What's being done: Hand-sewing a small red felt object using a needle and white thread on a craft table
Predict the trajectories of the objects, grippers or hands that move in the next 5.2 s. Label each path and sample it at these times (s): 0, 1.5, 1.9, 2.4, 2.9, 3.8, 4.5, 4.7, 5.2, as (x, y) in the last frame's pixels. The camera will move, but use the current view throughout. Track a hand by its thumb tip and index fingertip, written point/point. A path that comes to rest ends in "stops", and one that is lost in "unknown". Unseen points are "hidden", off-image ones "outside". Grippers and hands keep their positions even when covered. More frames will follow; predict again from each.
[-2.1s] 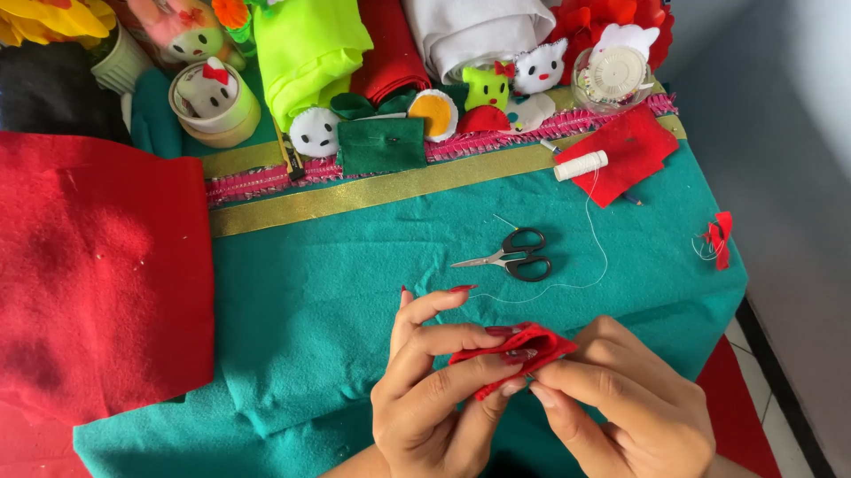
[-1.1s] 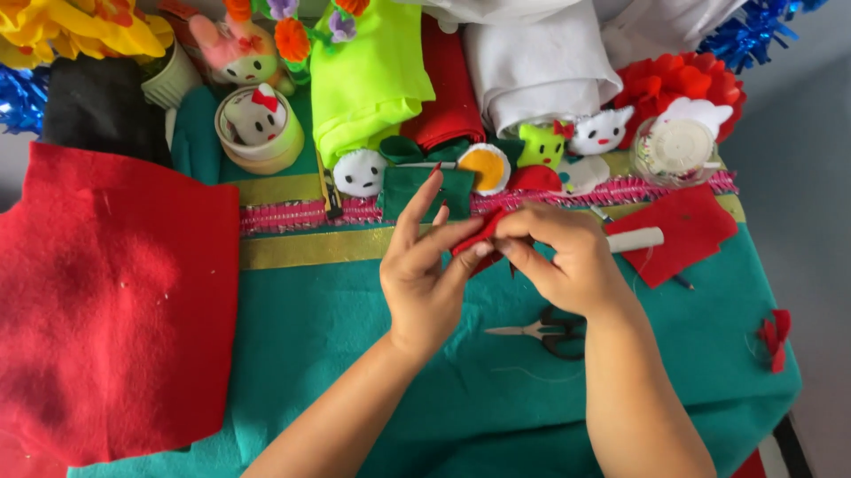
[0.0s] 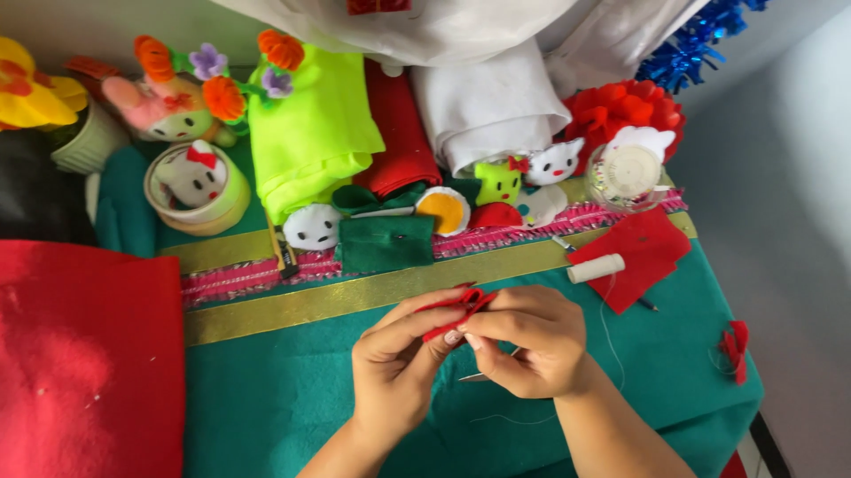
small folded red felt piece: (460, 309) (444, 292) (447, 292) (445, 290) (450, 295) (476, 336) (474, 337) (473, 337) (473, 344)
sewing needle with white thread: (460, 328) (445, 313) (446, 312) (442, 314) (448, 299) (545, 227) (484, 324) (477, 325) (476, 321)
left hand: (460, 332)/(469, 313) (441, 311)/(442, 289) (439, 311)/(445, 293) (429, 309)/(436, 299) (440, 306)/(450, 298) (460, 332)/(477, 333) (465, 344)/(473, 340) stops
right hand: (474, 334)/(462, 326) (451, 312)/(450, 315) (450, 314)/(453, 316) (441, 327)/(448, 327) (484, 281)/(473, 276) (568, 228)/(570, 213) (496, 302)/(479, 304) (493, 304)/(473, 304) (483, 301)/(476, 300)

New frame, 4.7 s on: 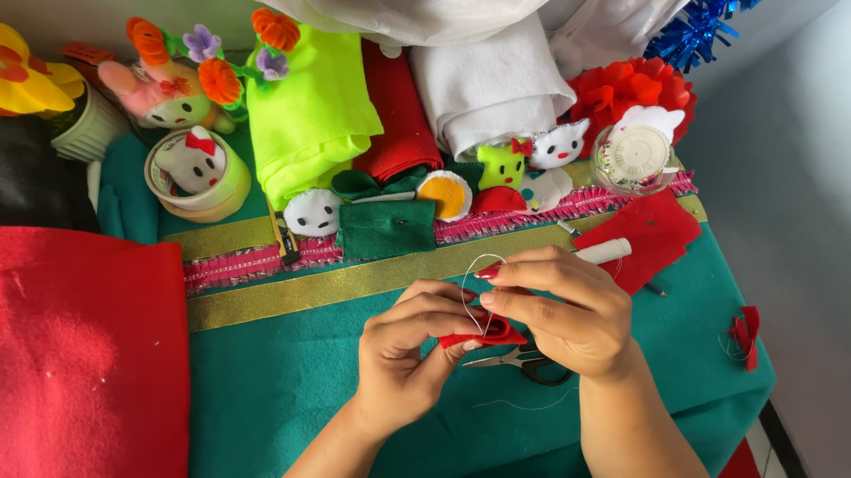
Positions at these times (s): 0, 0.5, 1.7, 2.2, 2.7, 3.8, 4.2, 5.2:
small folded red felt piece: (484, 332) (483, 340) (477, 347) (476, 348) (476, 344) (464, 332) (461, 330) (460, 319)
sewing needle with white thread: (488, 320) (487, 316) (479, 319) (481, 313) (481, 314) (464, 296) (460, 293) (472, 315)
left hand: (477, 340)/(484, 335) (477, 338)/(479, 331) (476, 332)/(475, 321) (469, 333)/(477, 322) (469, 333)/(475, 326) (457, 312)/(462, 303) stops
right hand: (505, 299)/(485, 299) (495, 295)/(487, 294) (477, 308)/(476, 302) (492, 296)/(480, 293) (495, 291)/(481, 292) (492, 310)/(476, 288) (467, 309)/(461, 309) (484, 326)/(479, 317)

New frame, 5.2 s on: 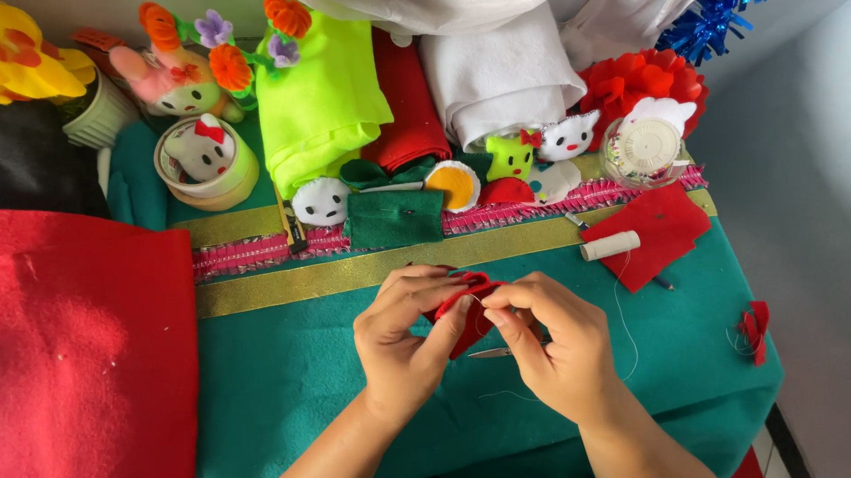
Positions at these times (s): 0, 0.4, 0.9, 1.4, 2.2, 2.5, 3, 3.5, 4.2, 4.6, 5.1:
sewing needle with white thread: (481, 304) (485, 310) (486, 320) (485, 323) (479, 313) (479, 315) (479, 316) (487, 322) hidden hidden (484, 324)
left hand: (466, 298)/(470, 292) (465, 313)/(465, 299) (464, 319)/(470, 311) (466, 324)/(475, 316) (459, 314)/(461, 305) (460, 314)/(462, 305) (459, 317)/(464, 307) (462, 323)/(469, 313) (463, 325)/(471, 317) (463, 322)/(479, 318) (468, 313)/(477, 308)
right hand: (493, 315)/(488, 307) (497, 313)/(488, 297) (493, 324)/(489, 311) (494, 327)/(496, 314) (490, 325)/(484, 309) (498, 324)/(483, 312) (491, 321)/(484, 318) (493, 325)/(488, 323) (492, 328)/(489, 333) (494, 333)/(505, 327) (493, 329)/(494, 335)

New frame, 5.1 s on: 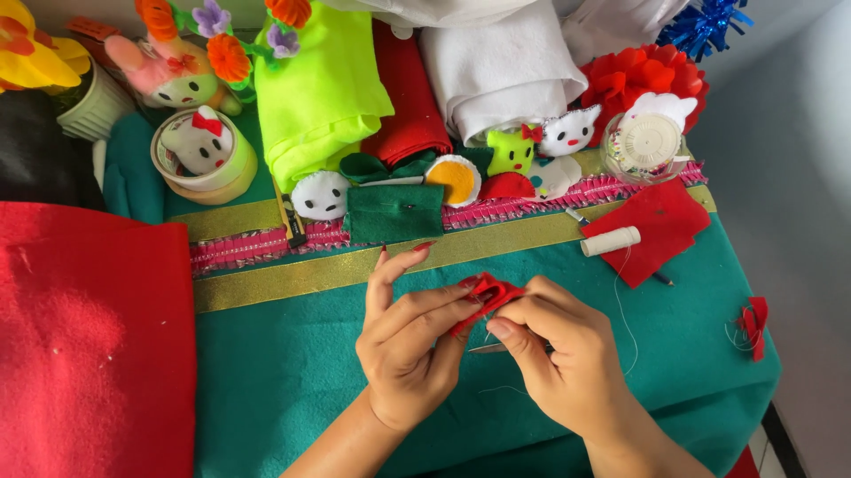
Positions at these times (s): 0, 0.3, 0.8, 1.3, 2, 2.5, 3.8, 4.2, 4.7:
small folded red felt piece: (487, 297) (505, 313) (503, 329) (531, 347) (534, 348) (524, 341) stops
sewing needle with white thread: (485, 320) (501, 324) (511, 322) (595, 259) (654, 252) (541, 334) (527, 334) (523, 331) (520, 331)
left hand: (470, 309)/(478, 304) (483, 318)/(501, 317) (497, 331)/(511, 327) (509, 346)/(530, 346) (511, 353)/(526, 348) (497, 336)/(519, 338) (508, 346)/(521, 340) stops
right hand: (495, 325)/(495, 331) (560, 296)/(550, 287) (527, 319)/(519, 314) (615, 272)/(596, 280) (702, 262)/(726, 284) (555, 321)/(549, 320) (538, 319)/(529, 318) (531, 317)/(524, 313) (534, 317)/(522, 316)

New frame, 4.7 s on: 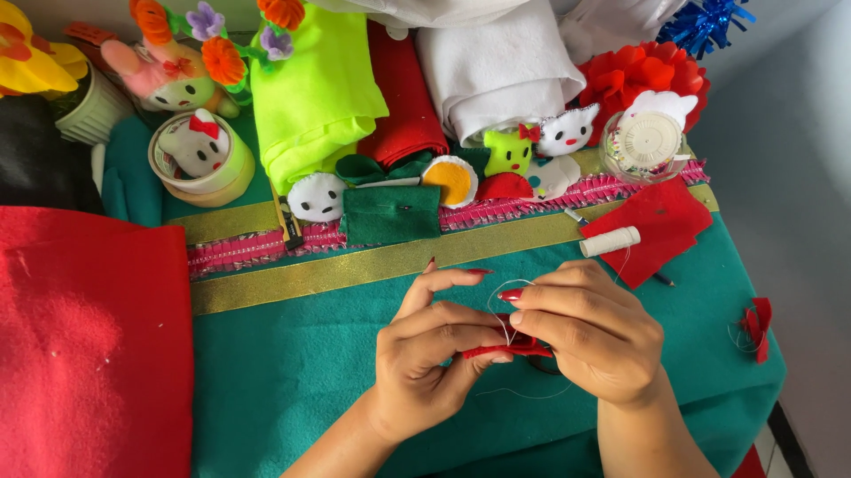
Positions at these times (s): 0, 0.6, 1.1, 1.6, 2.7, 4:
left hand: (501, 349)/(510, 348) (499, 347)/(509, 347) (501, 344)/(509, 348) (501, 347)/(509, 341) (496, 339)/(504, 339) (496, 336)/(506, 331)

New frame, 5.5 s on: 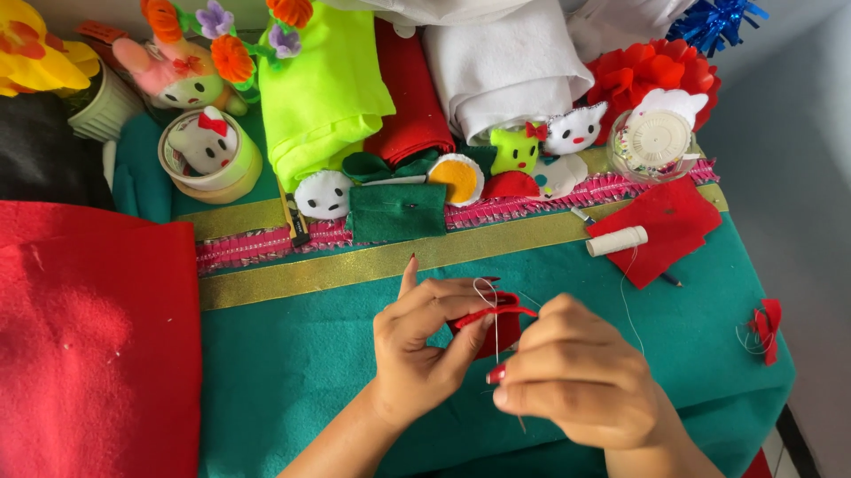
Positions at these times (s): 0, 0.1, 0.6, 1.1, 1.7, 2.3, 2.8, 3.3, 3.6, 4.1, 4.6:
small folded red felt piece: (492, 323) (491, 321) (483, 314) (484, 312) (490, 304) (495, 303) (498, 304) (509, 312) (508, 329) (526, 344) (522, 340)
sewing needle with white thread: (520, 421) (513, 450) (503, 369) (496, 313) (497, 313) (499, 315) (500, 318) (511, 321) (518, 323) (593, 262) (539, 329)
left hand: (481, 315)/(492, 315) (481, 313)/(490, 314) (476, 309)/(478, 309) (480, 313)/(486, 304) (486, 316)/(489, 313) (484, 317)/(491, 315) (486, 316)/(493, 312) (493, 319)/(506, 319) (497, 328)/(522, 337) (503, 334)/(522, 345) (498, 327)/(518, 337)
right hand: (509, 402)/(494, 395) (509, 429)/(491, 432) (504, 409)/(489, 403) (509, 326)/(503, 310) (509, 329)/(502, 315) (507, 327)/(503, 317) (502, 342)/(517, 326) (547, 318)/(545, 300) (530, 319)/(526, 319) (611, 271)/(606, 266) (559, 307)/(550, 312)

